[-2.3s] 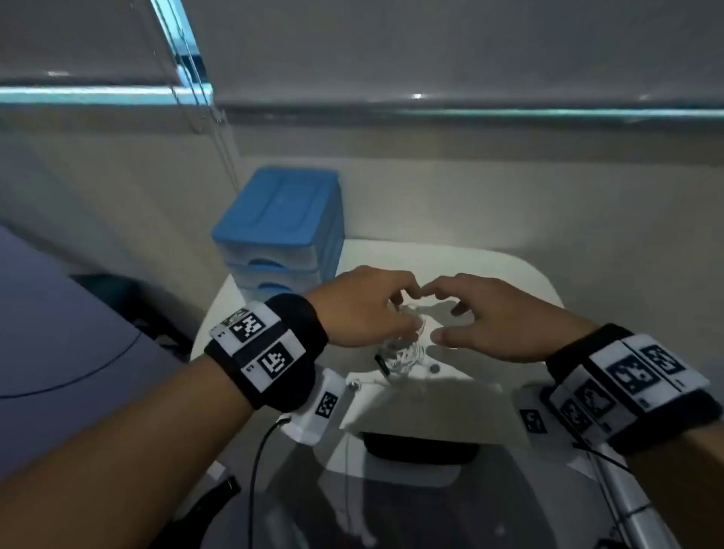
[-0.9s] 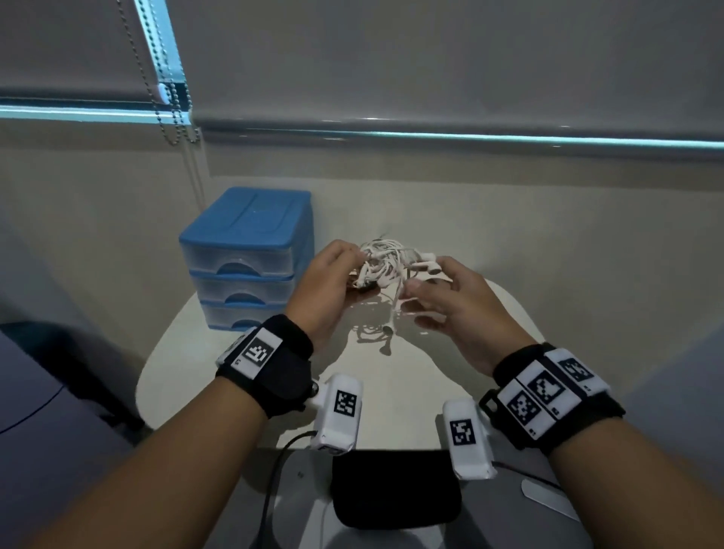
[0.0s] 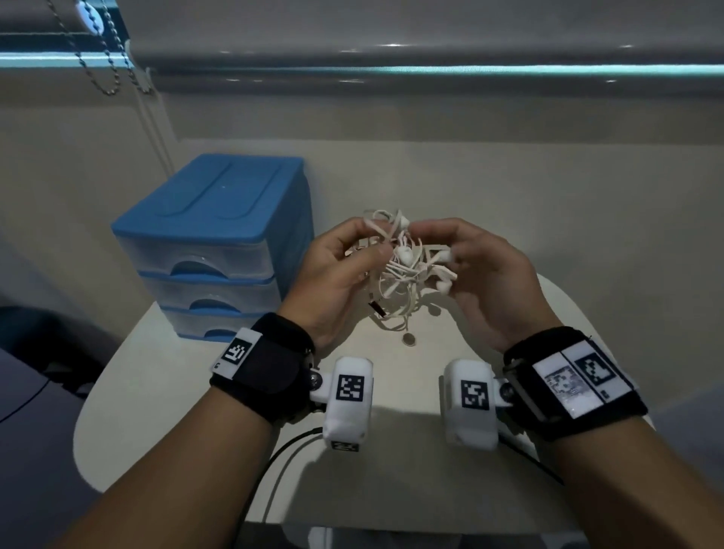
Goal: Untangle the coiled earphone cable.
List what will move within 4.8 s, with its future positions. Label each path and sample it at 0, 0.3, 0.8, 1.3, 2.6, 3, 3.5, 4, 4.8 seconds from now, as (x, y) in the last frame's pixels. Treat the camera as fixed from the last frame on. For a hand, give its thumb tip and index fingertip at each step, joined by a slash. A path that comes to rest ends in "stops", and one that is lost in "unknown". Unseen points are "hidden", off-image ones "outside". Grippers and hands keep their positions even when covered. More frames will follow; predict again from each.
tangled bundle of white earphones: (402, 269) (391, 262) (402, 287) (405, 284) (410, 273) (417, 271) (418, 273) (424, 267) (413, 274)
left hand: (387, 250)/(392, 236) (385, 263)/(397, 222) (397, 250)/(405, 240) (417, 294)/(412, 258) (424, 268)/(399, 238) (411, 271)/(408, 263) (404, 268)/(414, 263) (408, 271)/(417, 264) (397, 267)/(405, 262)
right hand: (447, 254)/(413, 235) (421, 268)/(422, 250) (413, 285)/(412, 243) (427, 255)/(424, 262) (434, 261)/(429, 264) (437, 254)/(429, 255) (442, 255)/(428, 256) (442, 262)/(438, 267) (423, 267)/(428, 259)

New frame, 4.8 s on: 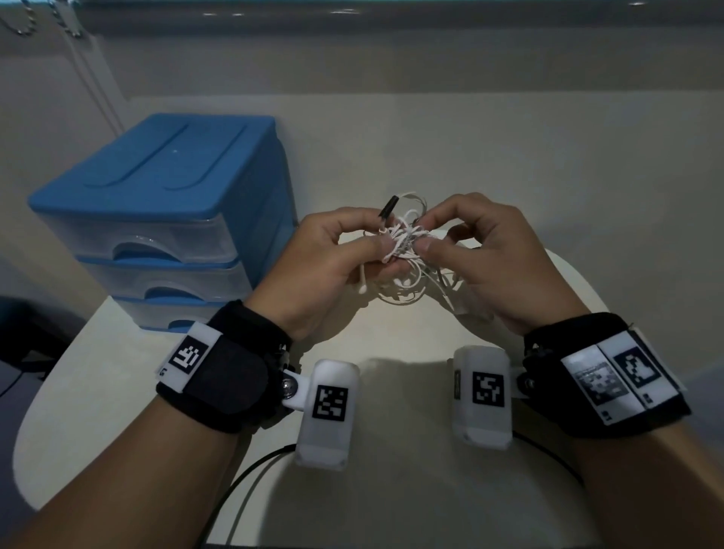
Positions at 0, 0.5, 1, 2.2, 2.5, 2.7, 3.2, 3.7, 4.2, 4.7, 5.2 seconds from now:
tangled bundle of white earphones: (405, 251) (404, 255) (403, 257) (405, 279) (404, 282) (400, 275) (389, 270) (389, 257) (391, 267) (387, 270) (394, 261)
left hand: (386, 244)/(395, 238) (389, 227)/(395, 229) (382, 221)/(386, 231) (391, 228)/(407, 232) (402, 233)/(412, 238) (392, 218)/(404, 227) (375, 204)/(391, 207) (350, 187)/(369, 187) (359, 192)/(369, 190) (357, 192)/(365, 190) (346, 194)/(354, 192)
right hand: (416, 244)/(422, 234) (432, 226)/(434, 226) (431, 228)/(432, 200) (425, 247)/(429, 215) (412, 245)/(418, 216) (410, 251)/(421, 239) (439, 241)/(426, 225) (452, 240)/(454, 247) (476, 238)/(472, 243) (454, 220)/(445, 225) (514, 189)/(512, 191)

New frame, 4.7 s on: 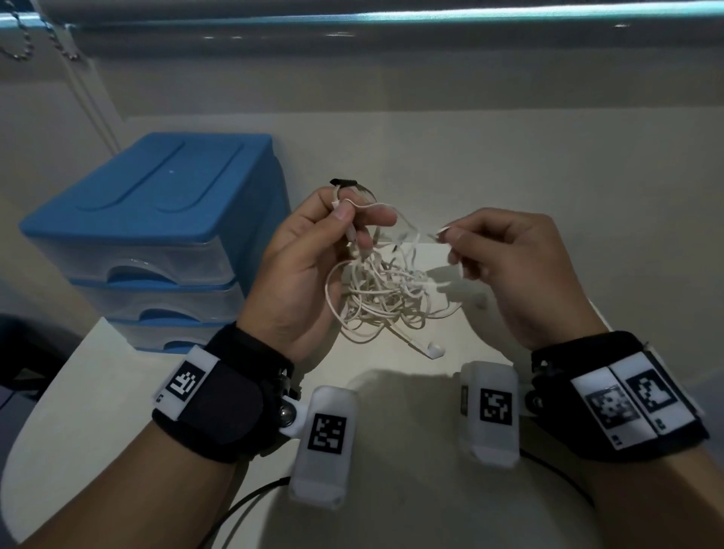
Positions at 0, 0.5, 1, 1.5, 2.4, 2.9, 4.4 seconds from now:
tangled bundle of white earphones: (385, 288) (391, 278) (391, 285) (392, 288) (389, 292) (404, 302) (386, 267)
left hand: (353, 212)/(362, 210) (342, 212)/(351, 211) (360, 218)/(376, 216) (369, 226)/(380, 222) (362, 228)/(392, 201) (383, 240)/(396, 234) (369, 244)/(383, 258)
right hand: (451, 237)/(442, 241) (510, 206)/(508, 208) (452, 229)/(428, 240) (525, 199)/(525, 206) (443, 248)/(435, 218) (455, 226)/(457, 233) (425, 281)/(426, 276)

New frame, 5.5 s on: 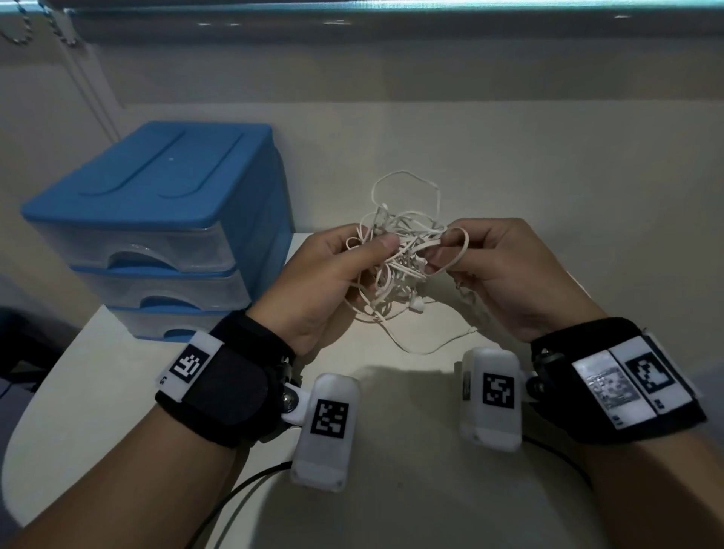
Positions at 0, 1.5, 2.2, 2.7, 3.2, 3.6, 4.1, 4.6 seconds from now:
tangled bundle of white earphones: (398, 258) (402, 252) (406, 265) (400, 270) (397, 291) (402, 281) (388, 295) (368, 303)
left hand: (400, 233)/(391, 252) (397, 249)/(380, 215) (402, 247)/(393, 248) (376, 227)/(373, 232) (396, 233)/(399, 244) (380, 221)/(387, 237) (381, 219)/(389, 240) (383, 229)/(385, 251)
right hand: (424, 256)/(433, 258) (429, 259)/(432, 254) (431, 242)/(411, 204) (441, 262)/(431, 260) (410, 252)/(415, 257) (453, 202)/(456, 197) (416, 173)/(423, 170) (511, 178)/(514, 158)

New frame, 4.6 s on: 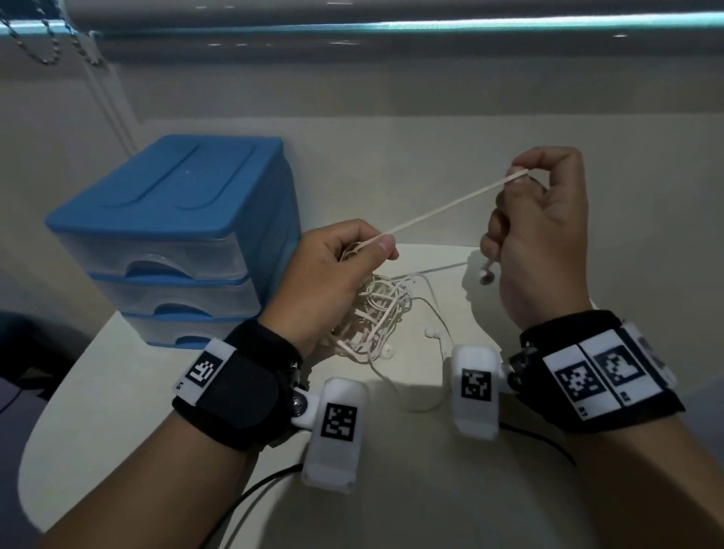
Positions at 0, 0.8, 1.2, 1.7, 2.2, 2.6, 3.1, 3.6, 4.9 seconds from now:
tangled bundle of white earphones: (376, 311) (387, 313) (397, 313) (399, 315) (405, 318) (425, 301) (426, 308) (426, 316) (416, 319)
left hand: (390, 238)/(392, 260) (372, 243)/(384, 211) (364, 259)/(374, 210) (398, 255)/(387, 234) (406, 266)/(390, 213) (363, 254)/(379, 211) (354, 208)/(362, 219) (411, 262)/(410, 253) (404, 267)/(404, 275)
right hand: (515, 189)/(518, 171) (504, 192)/(485, 177) (412, 238)/(394, 220) (412, 262)/(419, 260) (413, 256)/(410, 266) (442, 226)/(451, 238) (434, 237)/(435, 248) (436, 229)/(438, 240) (438, 232)/(434, 247)

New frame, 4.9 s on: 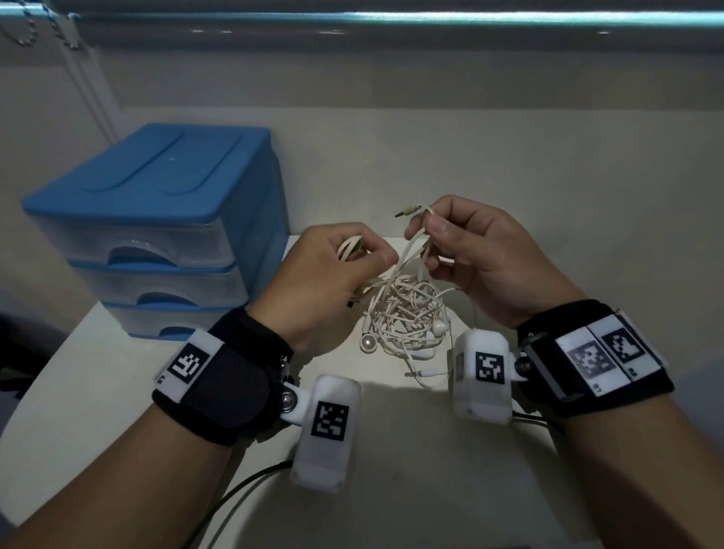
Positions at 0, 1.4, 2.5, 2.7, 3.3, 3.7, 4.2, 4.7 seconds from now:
tangled bundle of white earphones: (404, 308) (391, 299) (398, 295) (400, 294) (397, 294) (396, 298) (386, 293) (391, 302)
left hand: (391, 257)/(392, 265) (351, 201)/(363, 203) (393, 235)/(379, 252) (391, 238)/(380, 252) (382, 226)/(381, 239) (398, 233)/(398, 242) (382, 218)/(386, 229) (395, 235)/(398, 245)
right hand: (425, 222)/(421, 236) (420, 242)/(424, 247) (410, 263)/(405, 251) (405, 251)/(402, 253) (401, 254)/(404, 264) (390, 272)/(394, 257) (397, 266)/(398, 269) (393, 270)/(399, 272)

